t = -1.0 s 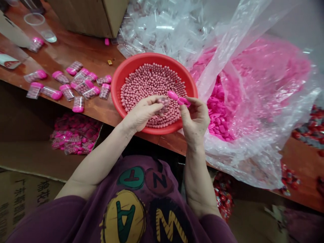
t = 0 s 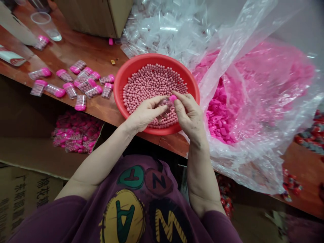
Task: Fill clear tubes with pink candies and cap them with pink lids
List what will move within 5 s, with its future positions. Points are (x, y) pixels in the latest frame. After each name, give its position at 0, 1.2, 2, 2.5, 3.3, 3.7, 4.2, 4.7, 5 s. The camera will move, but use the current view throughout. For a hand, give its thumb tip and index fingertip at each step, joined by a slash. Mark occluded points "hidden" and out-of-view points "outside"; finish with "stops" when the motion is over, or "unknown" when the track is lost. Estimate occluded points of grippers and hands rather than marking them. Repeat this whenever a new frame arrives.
clear tube of pink candies: (165, 104) (161, 105) (158, 102) (162, 105) (158, 104) (160, 107) (64, 118) hidden hidden
pink lid: (173, 99) (165, 99) (162, 97) (168, 102) (164, 99) (166, 103) (64, 109) hidden hidden
left hand: (170, 105)/(173, 98) (168, 101)/(169, 102) (167, 99)/(166, 98) (170, 106)/(171, 102) (166, 101)/(165, 96) (167, 106)/(167, 100) (69, 115)/(56, 109) unknown
right hand: (174, 101)/(169, 92) (169, 100)/(164, 95) (166, 106)/(161, 94) (163, 113)/(166, 94) (158, 111)/(167, 91) (156, 110)/(164, 101) (152, 110)/(153, 101) (153, 111)/(153, 105) (154, 111)/(154, 105)

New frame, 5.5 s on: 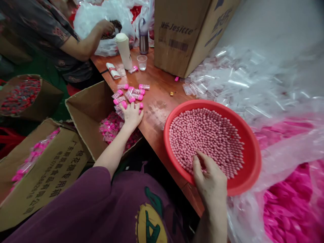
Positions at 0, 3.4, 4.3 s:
bunch of empty clear tubes: hidden (231, 102) (208, 159)
left hand: (142, 110)/(141, 105) (229, 104)/(247, 90) (221, 152)/(219, 156)
right hand: (195, 157)/(194, 152) (237, 97)/(235, 90) (248, 184)/(231, 182)

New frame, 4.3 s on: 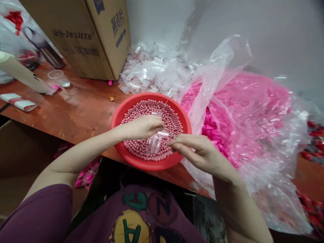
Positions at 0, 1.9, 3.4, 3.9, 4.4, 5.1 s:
bunch of empty clear tubes: (155, 140) (147, 144) stops
clear plastic tube: hidden (156, 117) (153, 124) (154, 119) (160, 124) (167, 132)
left hand: (161, 129)/(162, 132) (151, 116)/(153, 116) (152, 131)/(157, 121) (159, 126)/(159, 119) (154, 120)/(154, 121) (166, 134)/(174, 129)
right hand: (171, 146)/(167, 151) (182, 230)/(182, 216) (155, 126)/(149, 125) (157, 122)/(155, 124) (174, 148)/(167, 141) (210, 143)/(204, 140)

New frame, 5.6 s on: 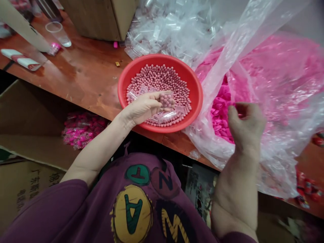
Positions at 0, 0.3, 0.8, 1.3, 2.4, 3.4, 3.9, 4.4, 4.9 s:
clear plastic tube: (167, 101) (168, 104) (167, 104) (165, 103) (160, 105) (162, 105) (94, 92) stops
pink lid: hidden (177, 94) (171, 95) (169, 95) (164, 98) (163, 98) (96, 88) (92, 87) (92, 87)
left hand: (163, 108)/(174, 94) (171, 103)/(173, 101) (170, 101)/(172, 97) (167, 100)/(171, 97) (169, 98)/(166, 96) (170, 97)/(165, 94) (97, 80)/(93, 77) unknown
right hand: (227, 105)/(228, 104) (178, 95)/(179, 90) (175, 96)/(171, 94) (172, 95)/(169, 94) (156, 105)/(164, 93) (150, 107)/(158, 89) (159, 101)/(158, 96) (156, 104)/(154, 100) (161, 98)/(162, 88)

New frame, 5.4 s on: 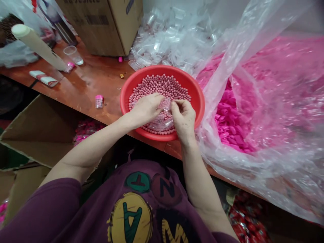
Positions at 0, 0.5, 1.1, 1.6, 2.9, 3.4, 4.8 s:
clear plastic tube: (166, 104) (168, 100) (170, 100) (163, 103) (156, 108) (160, 108) (166, 107)
pink lid: hidden hidden hidden hidden hidden (225, 113) (171, 102)
left hand: (160, 105)/(163, 101) (165, 100)/(168, 100) (168, 103)/(173, 99) (158, 101)/(167, 95) (160, 99)/(158, 105) (162, 109)/(162, 104) (163, 104)/(166, 104)
right hand: (175, 102)/(175, 100) (192, 101)/(188, 94) (184, 102)/(181, 95) (177, 102)/(172, 97) (220, 120)/(225, 113) (220, 115)/(222, 114) (170, 104)/(166, 103)

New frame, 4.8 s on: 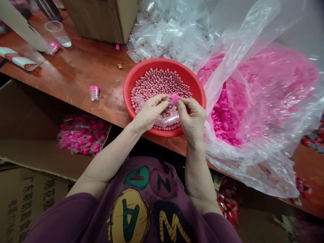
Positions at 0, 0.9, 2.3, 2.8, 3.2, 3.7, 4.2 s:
clear plastic tube: (170, 103) (170, 106) (168, 105) (165, 107) (100, 88) (104, 99) (104, 99)
pink lid: (175, 98) (176, 100) (172, 99) (170, 101) (104, 82) (111, 96) (111, 96)
left hand: (171, 100)/(174, 100) (171, 101)/(174, 101) (171, 101)/(171, 100) (172, 100)/(172, 100) (115, 68)/(112, 58) (165, 91)/(165, 85) (165, 95)/(167, 96)
right hand: (178, 101)/(174, 99) (180, 104)/(172, 100) (160, 111)/(173, 90) (158, 107)/(166, 93) (179, 99)/(175, 97) (166, 92)/(162, 86) (216, 104)/(213, 96)

